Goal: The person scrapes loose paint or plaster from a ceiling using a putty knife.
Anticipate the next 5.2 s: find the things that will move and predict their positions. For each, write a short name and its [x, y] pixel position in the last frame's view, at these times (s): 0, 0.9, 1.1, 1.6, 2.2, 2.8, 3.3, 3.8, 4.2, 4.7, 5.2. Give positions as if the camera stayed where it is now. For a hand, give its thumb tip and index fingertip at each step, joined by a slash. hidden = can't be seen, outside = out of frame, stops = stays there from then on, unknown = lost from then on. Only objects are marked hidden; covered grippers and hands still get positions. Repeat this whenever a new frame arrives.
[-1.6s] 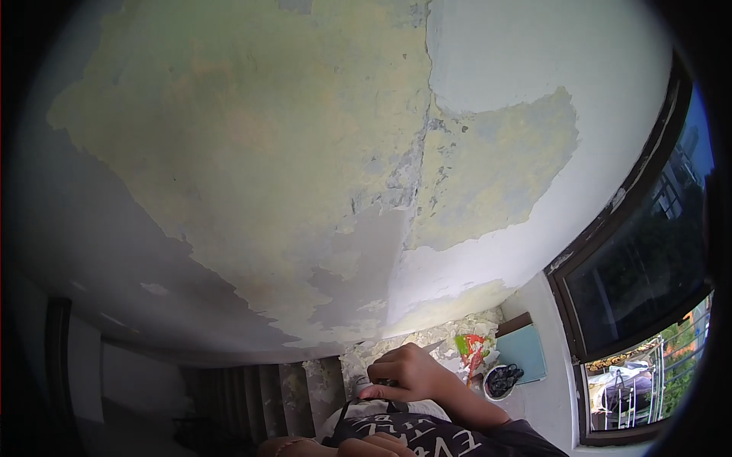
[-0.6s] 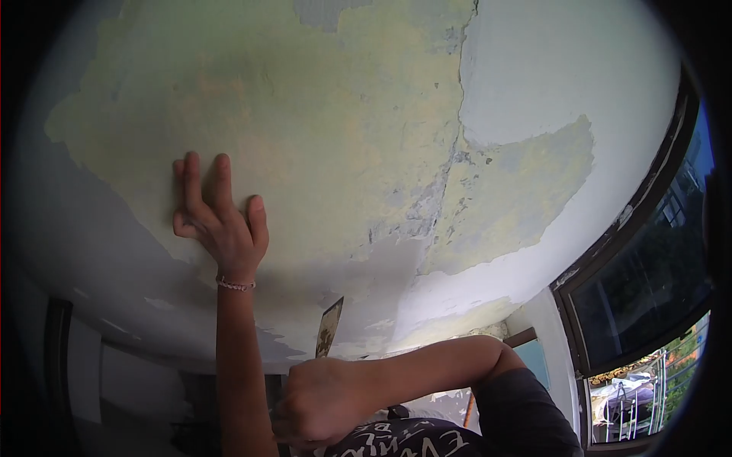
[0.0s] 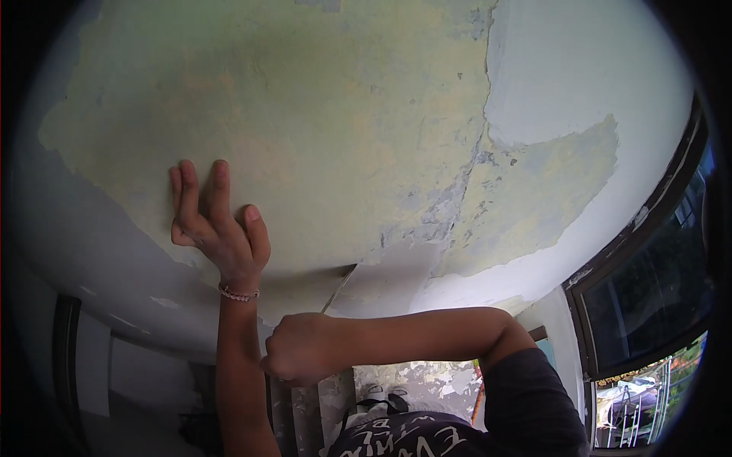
metal putty knife: [324, 311] [319, 302] [316, 331] [315, 332] [320, 341] [330, 299] [330, 294] [325, 304] [325, 308] [329, 299] [340, 289]
right hand: [289, 382]/[295, 369] [269, 363]/[281, 351] [282, 402]/[293, 387] [286, 406]/[292, 390] [289, 423]/[294, 409] [286, 381]/[291, 366] [279, 368]/[284, 352] [283, 394]/[289, 376] [279, 396]/[292, 380] [280, 373]/[290, 365] [281, 356]/[297, 351]

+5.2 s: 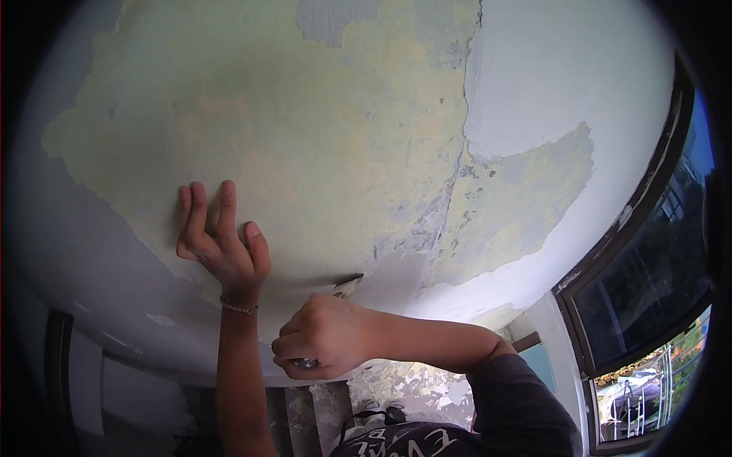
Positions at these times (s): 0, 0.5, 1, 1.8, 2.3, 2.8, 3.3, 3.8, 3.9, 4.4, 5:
metal putty knife: [340, 296] [305, 318] [302, 333] [336, 303] [339, 290] [388, 298] [381, 280] [392, 292] [417, 309] [388, 286] [407, 293]
left hand: [244, 222]/[226, 182] [239, 245]/[240, 212] [221, 265]/[225, 241] [223, 267]/[223, 243] [222, 267]/[224, 244] [222, 267]/[222, 242] [221, 268]/[221, 242] stops
right hand: [286, 361]/[302, 355] [341, 382]/[361, 338] [326, 420]/[342, 375] [405, 423]/[379, 352] [366, 300]/[398, 305] [437, 365]/[444, 339] [410, 291]/[430, 296] [446, 334]/[451, 327] [500, 408]/[480, 369] [395, 258]/[415, 280] [479, 404]/[467, 354]

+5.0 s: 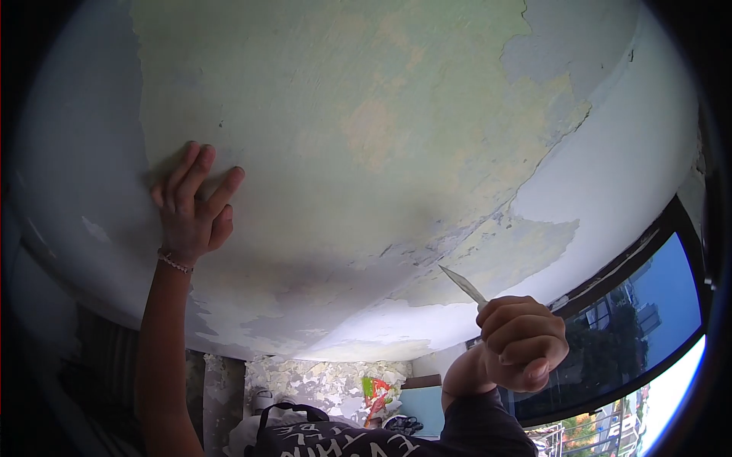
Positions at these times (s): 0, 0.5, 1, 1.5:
metal putty knife: [477, 297] [447, 282] [453, 284] [484, 304]
right hand: [551, 378]/[503, 356] [508, 320]/[478, 323] [508, 316]/[479, 323] [552, 349]/[514, 351]

